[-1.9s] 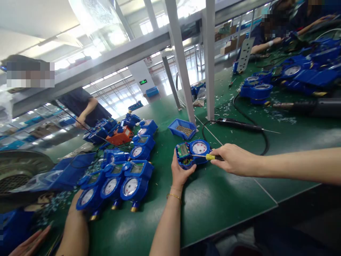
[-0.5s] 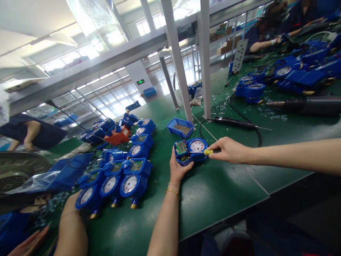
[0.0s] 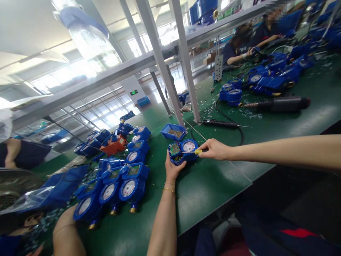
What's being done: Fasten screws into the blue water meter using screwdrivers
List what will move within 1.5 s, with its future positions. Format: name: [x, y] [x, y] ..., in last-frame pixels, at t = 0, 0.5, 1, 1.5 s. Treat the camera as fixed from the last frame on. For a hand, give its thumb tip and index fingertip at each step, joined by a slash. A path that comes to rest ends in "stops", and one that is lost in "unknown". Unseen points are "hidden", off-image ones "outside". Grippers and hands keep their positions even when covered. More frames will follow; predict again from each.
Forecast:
yellow and black hand screwdriver: [198, 152] [210, 122] [210, 136] [201, 136]
right hand: [200, 155]/[197, 154] [210, 126]/[208, 123] [212, 137]/[211, 134] [190, 158]/[185, 155]

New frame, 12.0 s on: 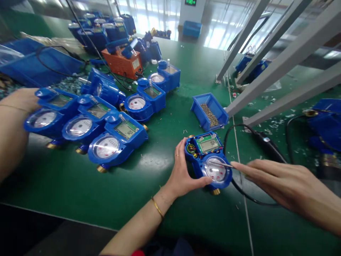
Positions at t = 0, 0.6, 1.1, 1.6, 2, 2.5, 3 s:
yellow and black hand screwdriver: [235, 167] [239, 156] [234, 160] [236, 160] [237, 160] [237, 163] [238, 165]
left hand: [213, 183]/[186, 139] [213, 184]/[188, 139] [213, 183]/[188, 139] [215, 188]/[189, 140] [205, 165]/[193, 140] [201, 154]/[197, 138] [205, 161]/[206, 163]
right hand: [259, 179]/[236, 168] [243, 161]/[223, 157] [237, 161]/[218, 156] unknown

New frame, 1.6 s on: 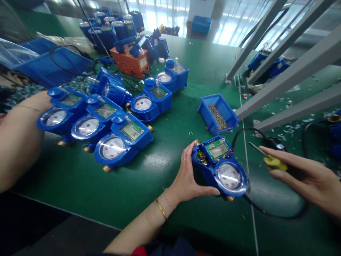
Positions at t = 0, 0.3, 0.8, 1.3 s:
left hand: [222, 198]/[195, 144] [211, 171]/[199, 144] [207, 159]/[204, 143] [211, 167]/[213, 170]

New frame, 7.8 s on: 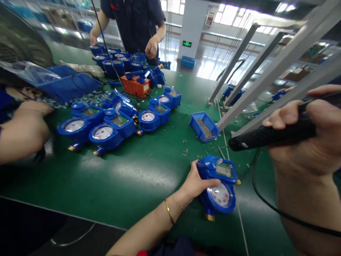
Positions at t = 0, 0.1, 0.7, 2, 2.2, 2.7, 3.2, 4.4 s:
blue water meter: [218, 184] [218, 184] [219, 183] [217, 183] [218, 181] [208, 176] stops
black corded electric screwdriver: [288, 130] [257, 126] [216, 124] [247, 121] [330, 136] [333, 144] [306, 140] [303, 137]
left hand: [222, 184]/[203, 163] [221, 184]/[205, 163] [221, 185]/[205, 164] [219, 182]/[204, 163] [218, 178]/[204, 160] [212, 172]/[198, 162] stops
right hand: [286, 112]/[297, 98] [254, 116]/[260, 104] [211, 122]/[213, 116] [242, 118]/[247, 108] [323, 125]/[338, 117] [314, 130]/[308, 135] [294, 130]/[290, 137] [288, 132]/[290, 136]

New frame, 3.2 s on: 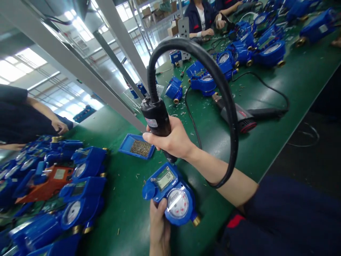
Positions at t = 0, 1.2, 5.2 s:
blue water meter: [172, 194] [171, 193] [180, 205]
left hand: [164, 195]/[160, 186] [165, 197]/[161, 186] [185, 227]/[177, 197]

